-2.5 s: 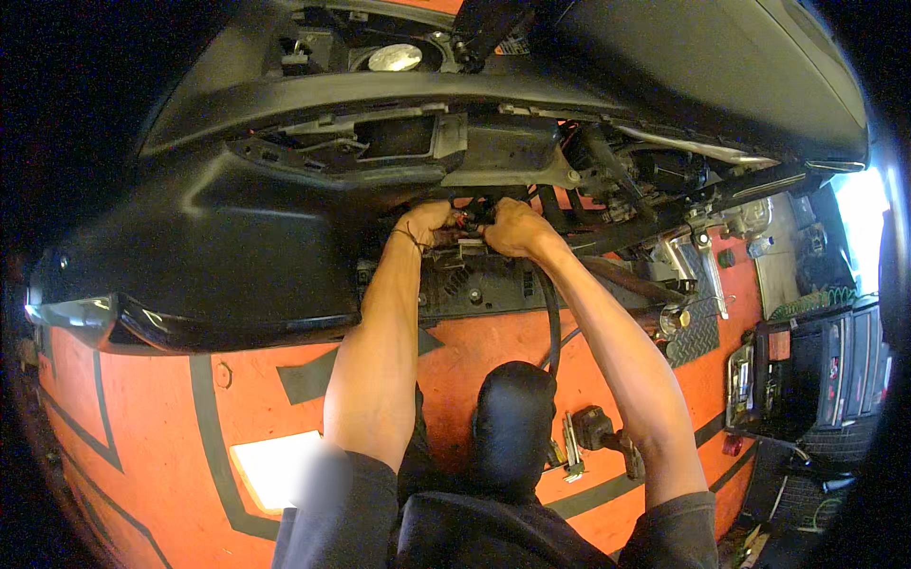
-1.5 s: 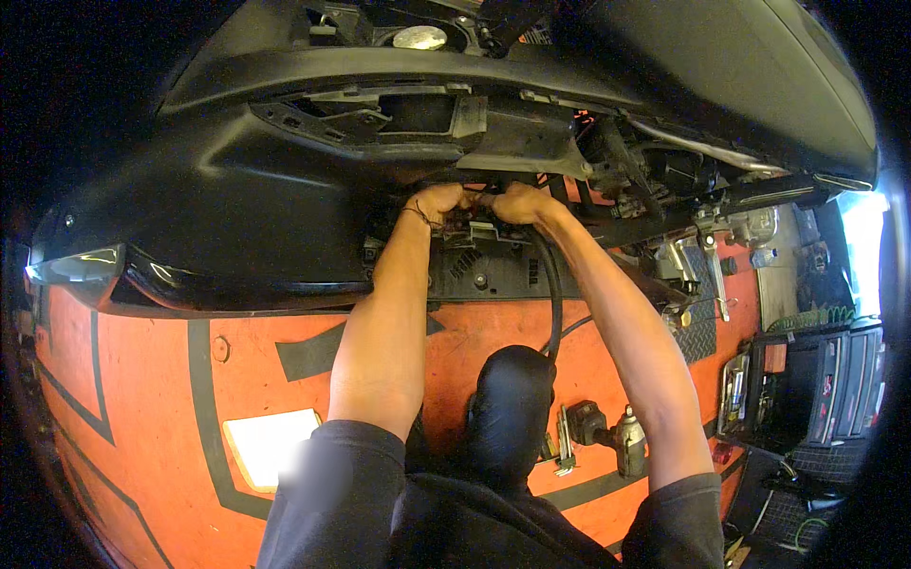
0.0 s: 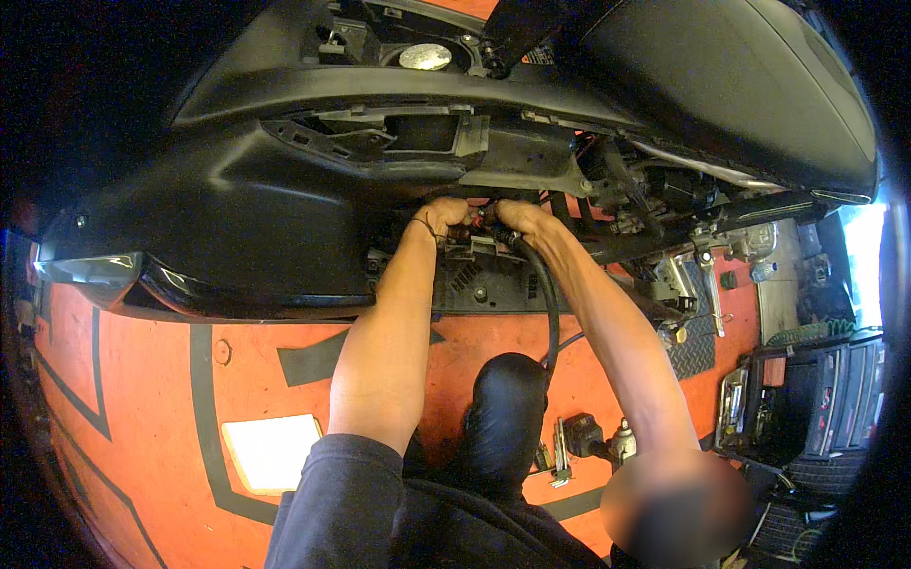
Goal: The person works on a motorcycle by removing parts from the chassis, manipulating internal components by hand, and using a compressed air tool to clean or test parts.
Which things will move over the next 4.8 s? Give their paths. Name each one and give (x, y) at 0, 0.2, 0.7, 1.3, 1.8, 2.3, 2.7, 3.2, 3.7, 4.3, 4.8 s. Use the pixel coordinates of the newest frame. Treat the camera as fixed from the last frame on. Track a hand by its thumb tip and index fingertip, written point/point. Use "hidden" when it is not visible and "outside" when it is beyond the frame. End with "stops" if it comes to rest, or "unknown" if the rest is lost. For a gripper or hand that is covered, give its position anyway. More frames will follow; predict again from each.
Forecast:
black rubber hose: (552, 313) (579, 322) (548, 310) (558, 314) (574, 311) (560, 311) (560, 316) (533, 310) (553, 310) (554, 309) (575, 342)
left hand: (469, 218)/(477, 221) (511, 225)/(518, 232) (461, 209)/(478, 196) (477, 220)/(492, 213) (493, 212)/(502, 210) (484, 213)/(492, 209) (476, 214)/(490, 213) (444, 207)/(455, 200) (475, 219)/(492, 210) (483, 222)/(499, 204) (501, 228)/(508, 222)
right hand: (477, 213)/(472, 219) (509, 219)/(504, 225) (454, 210)/(446, 211) (483, 213)/(482, 213) (512, 219)/(527, 200) (483, 225)/(504, 205) (489, 233)/(505, 220) (447, 226)/(467, 204) (478, 220)/(495, 224) (484, 214)/(494, 218) (492, 222)/(500, 223)

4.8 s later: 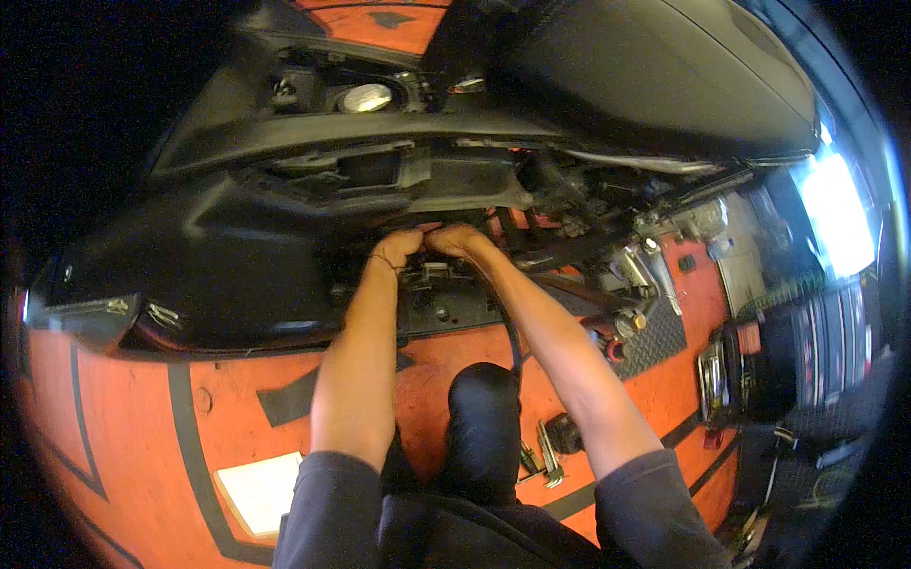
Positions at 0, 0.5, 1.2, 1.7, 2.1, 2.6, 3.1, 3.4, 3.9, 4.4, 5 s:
black rubber hose: (512, 339) (449, 361) (378, 373) (354, 394) (364, 398) (399, 369) (436, 383) (423, 366) (402, 386) (407, 396) (455, 392)
metal canister with pressure regulator and hook: (626, 326) (626, 326) (626, 326) (610, 320) (632, 319) (605, 325) (610, 328) (632, 330) (625, 304) (617, 313) (613, 301)
left hand: (416, 243)/(422, 235) (364, 225)/(374, 239) (339, 222)/(332, 242) (333, 218)/(322, 233) (314, 221)/(312, 230) (346, 218)/(346, 232) (521, 247)/(510, 203) (564, 262)/(558, 224) (560, 230)/(551, 182) (560, 250)/(583, 217) (546, 295)/(569, 268)
right hand: (405, 239)/(414, 238) (482, 359)/(486, 350) (497, 328)/(506, 318) (494, 331)/(508, 324) (518, 326)/(519, 328) (512, 325)/(526, 321) (551, 315)/(549, 307) (553, 331)/(556, 328) (570, 324)/(568, 321) (572, 322)/(569, 314) (535, 343)/(542, 335)

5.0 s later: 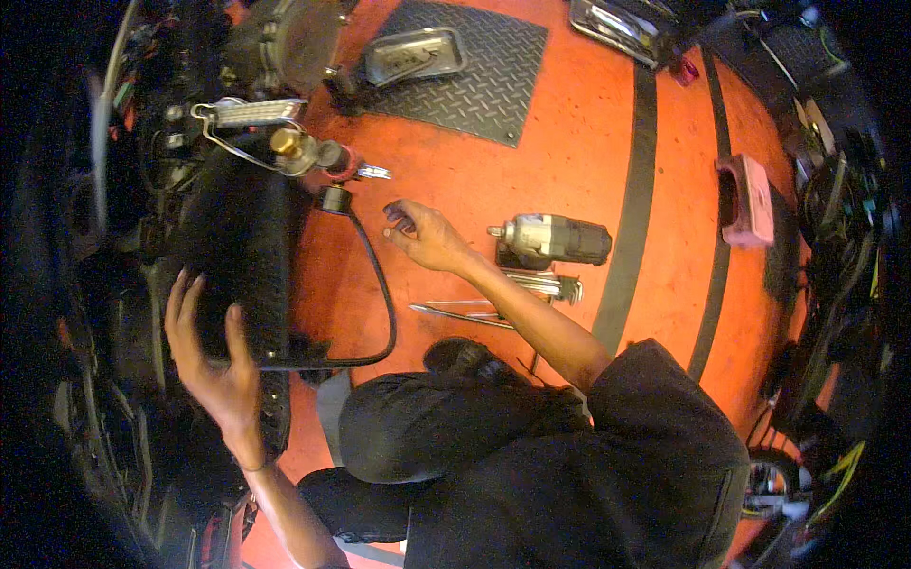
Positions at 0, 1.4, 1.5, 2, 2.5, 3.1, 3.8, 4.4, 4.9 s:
black tool cabinet door: (716, 34) (716, 34) (716, 34) (716, 34) (716, 34) (707, 57) (682, 29) outside outside
left hand: (226, 305)/(197, 272) (363, 451)/(350, 429) (371, 484)/(356, 463) (436, 559)/(439, 557) (813, 76)/(804, 84) (684, 56)/(687, 81) (636, 27)/(640, 35) outside outside
right hand: (392, 232)/(394, 214) (568, 380)/(579, 358) (582, 411)/(592, 396) (715, 487)/(705, 487) (836, 263)/(828, 275) (747, 52)/(746, 65) outside/(691, 4) (696, 9)/(694, 19) (730, 53)/(724, 62)

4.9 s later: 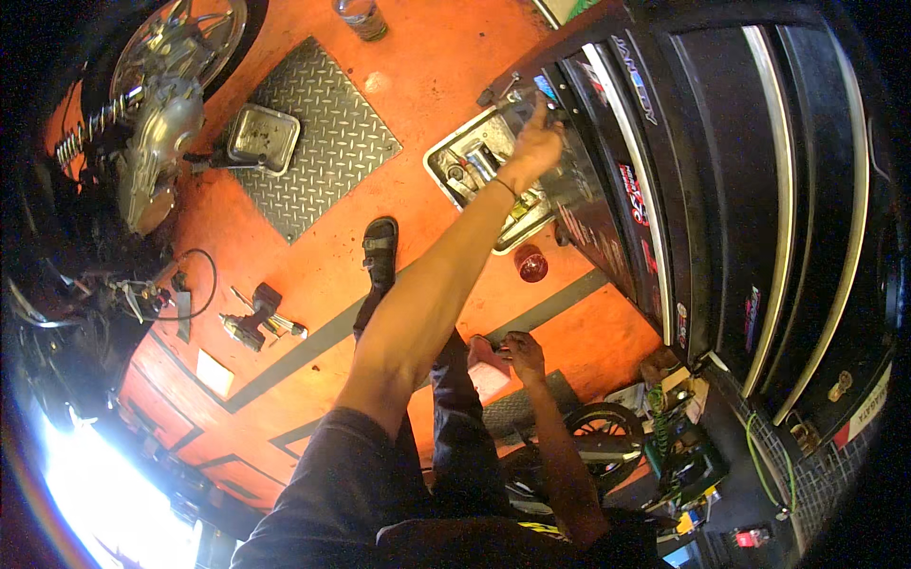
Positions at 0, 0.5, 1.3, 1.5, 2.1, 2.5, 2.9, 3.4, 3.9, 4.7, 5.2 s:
green air blow gun: hidden hidden hidden hidden (166, 227) (225, 309) (304, 235) (393, 212) (494, 182) stops
green coiled air hose: (581, 7) (581, 7) hidden hidden (398, 93) (379, 135) (421, 109) (415, 104) (309, 125) (163, 434) (189, 292)
left hand: (546, 120)/(523, 89) (581, 151)/(553, 112) unknown
right hand: (499, 339)/(500, 330) (423, 257)/(430, 253) (526, 253)/(527, 247) (540, 264)/(541, 260) (253, 267)/(257, 226) (264, 323)/(273, 302) (340, 259)/(347, 239) (384, 149)/(398, 141) (314, 159)/(312, 142) (174, 401)/(169, 383) (177, 322)/(184, 315)

